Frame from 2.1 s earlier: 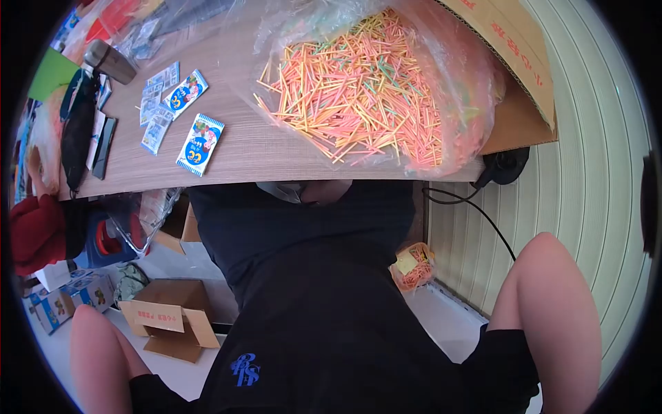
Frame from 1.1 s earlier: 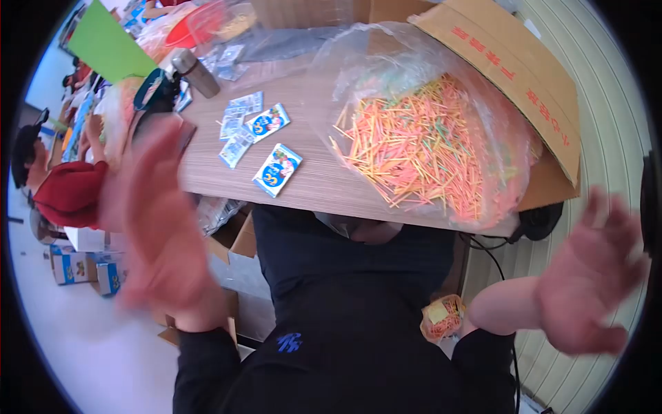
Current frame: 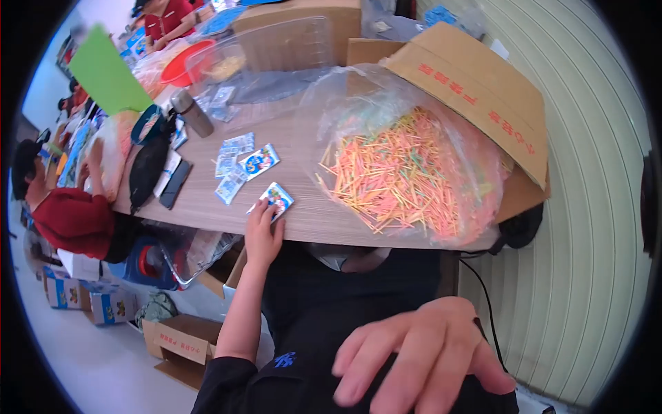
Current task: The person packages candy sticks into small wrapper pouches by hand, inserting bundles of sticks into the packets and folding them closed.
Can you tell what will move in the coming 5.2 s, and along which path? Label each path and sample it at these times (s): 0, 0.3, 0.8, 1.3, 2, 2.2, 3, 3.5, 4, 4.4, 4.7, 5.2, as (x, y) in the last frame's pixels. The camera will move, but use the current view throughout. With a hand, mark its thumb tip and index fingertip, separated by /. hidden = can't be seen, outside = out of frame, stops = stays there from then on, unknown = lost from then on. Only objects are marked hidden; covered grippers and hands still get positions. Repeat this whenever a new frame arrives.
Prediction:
blue and white candy pouch: (274, 201) (274, 201) (278, 196) (277, 194) (284, 183) (308, 204) (333, 237) (345, 241) (340, 220) stops
left hand: (281, 221)/(275, 207) (280, 217)/(275, 203) (278, 212)/(273, 200) (275, 208)/(272, 200) (276, 194)/(275, 192) (300, 214)/(296, 211) (335, 244)/(331, 228) (337, 246)/(341, 230) (341, 233)/(338, 212) stops
right hand: (501, 385)/(404, 409) (528, 369)/outside (328, 273)/(330, 270) unknown

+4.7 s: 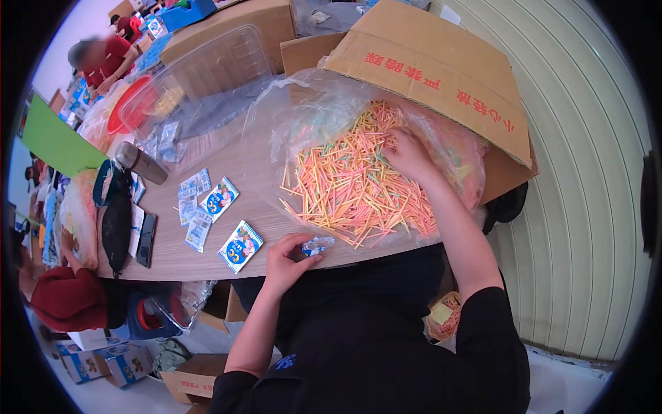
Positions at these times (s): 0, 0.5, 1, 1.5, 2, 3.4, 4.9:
blue and white candy pouch: (317, 246) (318, 246) (319, 246) (319, 247) (320, 246) (298, 211) (285, 189)
bundle of candy sticks: hidden hidden (389, 116) (383, 146) (375, 147) (323, 185) (326, 186)
left hand: (318, 258)/(312, 238) (318, 258)/(311, 239) (319, 259)/(311, 239) (319, 259)/(312, 239) (320, 258)/(312, 239) (312, 224)/(315, 208) (297, 191)/(310, 176)
right hand: (385, 152)/(385, 132) (382, 160)/(380, 134) (385, 124)/(384, 123) (376, 127)/(379, 141) (360, 128)/(367, 145) (323, 157)/(317, 182) (356, 141)/(338, 166)

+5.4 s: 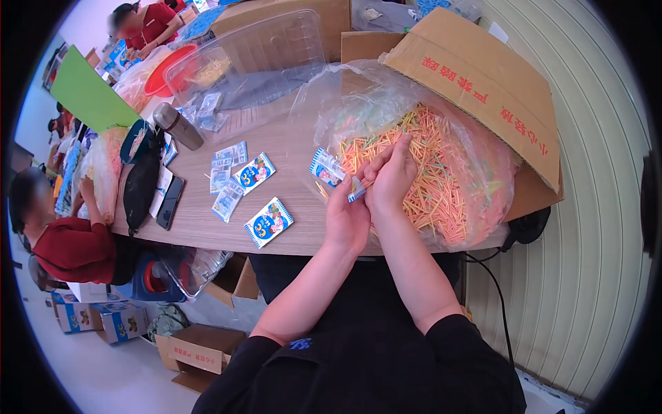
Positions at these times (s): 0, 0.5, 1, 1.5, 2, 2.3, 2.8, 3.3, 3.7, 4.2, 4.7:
blue and white candy pouch: (334, 174) (338, 177) (346, 186) (348, 192) (344, 200) (341, 206) (331, 236) (330, 238) (338, 239) (328, 233) (328, 234)
bundle of candy sticks: (372, 178) (369, 181) (376, 184) (374, 194) (378, 210) (381, 216) (382, 227) (383, 227) (351, 232) (328, 234) hidden
left hand: (343, 175)/(362, 168) (343, 186)/(357, 173) (348, 191)/(361, 184) (348, 196)/(363, 189) (341, 207)/(357, 198) (339, 216)/(354, 204) (344, 245)/(342, 229) (338, 247)/(338, 233) stops
right hand: (410, 138)/(387, 156) (394, 138)/(382, 170) (378, 150)/(374, 177) (345, 183)/(363, 191) (347, 198)/(365, 209) (353, 201)/(365, 214) (352, 211)/(374, 223) (358, 210)/(371, 222) (356, 191)/(340, 222) (347, 212)/(348, 207) (427, 189)/(432, 181)

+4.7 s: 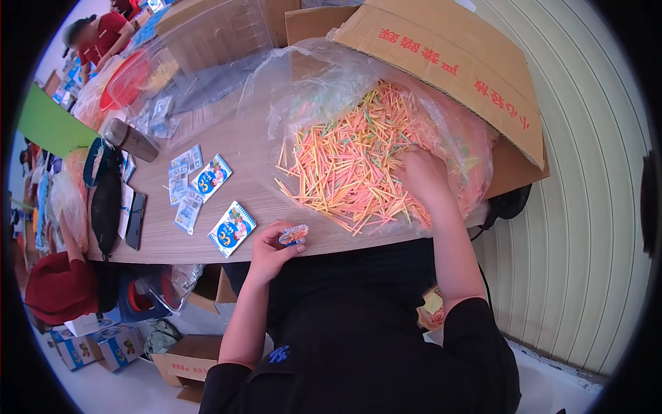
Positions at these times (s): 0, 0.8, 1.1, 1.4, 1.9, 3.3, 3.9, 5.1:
bundle of candy sticks: hidden (402, 148) (387, 149) (374, 153) (384, 147) (297, 224) (294, 229) (284, 242)
right hand: (397, 173)/(401, 163) (394, 153)/(407, 163) (383, 143)/(380, 151) (372, 145)/(365, 150) (376, 142)/(374, 145) (294, 220)/(284, 225) (289, 232)/(277, 224) (292, 235)/(273, 193)

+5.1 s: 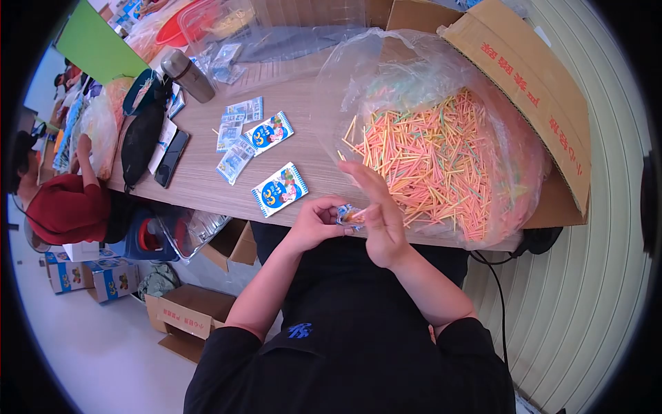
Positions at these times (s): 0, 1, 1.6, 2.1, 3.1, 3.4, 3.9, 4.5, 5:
blue and white candy pouch: (350, 216) (347, 226) (342, 234) (342, 233) (211, 184) stops
blue and white candy pouch: (279, 189) (279, 189) (279, 189) (279, 189) (279, 189) (277, 183) (280, 179) (343, 199) (371, 212)
left hand: (349, 233)/(352, 208) (357, 235)/(353, 219) (346, 242)/(349, 224) (334, 228)/(339, 221) (285, 204)/(276, 184) (287, 203)/(284, 191) (282, 201)/(281, 193) (338, 212)/(330, 210) (363, 222)/(359, 214)
right hand: (369, 211)/(355, 163) (367, 228)/(370, 223) (367, 238)/(365, 230) (368, 236)/(371, 229) (379, 236)/(383, 228) (377, 244)/(381, 236) (376, 247)/(379, 241) (372, 243)/(378, 224) (387, 234)/(396, 219)

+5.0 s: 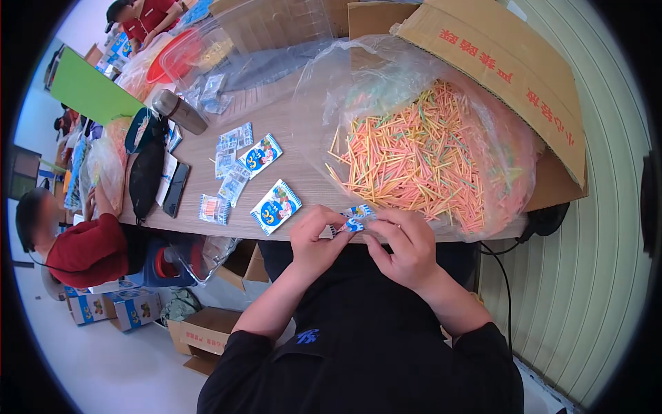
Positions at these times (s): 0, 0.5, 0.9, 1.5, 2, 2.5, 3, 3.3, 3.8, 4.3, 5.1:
blue and white candy pouch: (353, 218) (347, 237) (357, 249) (367, 222) (353, 214) stops
bundle of candy sticks: hidden hidden hidden hidden hidden hidden hidden hidden hidden (463, 105) (431, 155)
left hand: (351, 228)/(344, 221) (357, 232)/(357, 204) (358, 250)/(366, 231) (350, 229)/(350, 204) (345, 218)/(340, 195) stops
right hand: (371, 237)/(375, 221) (360, 255)/(364, 247) (359, 273)/(366, 255) (373, 253)/(377, 232) (471, 119)/(468, 113) (495, 113)/(503, 96) (532, 82)/(534, 79) (507, 71)/(519, 65) (496, 80)/(517, 63) (455, 112)/(463, 99) (400, 144)/(405, 148)

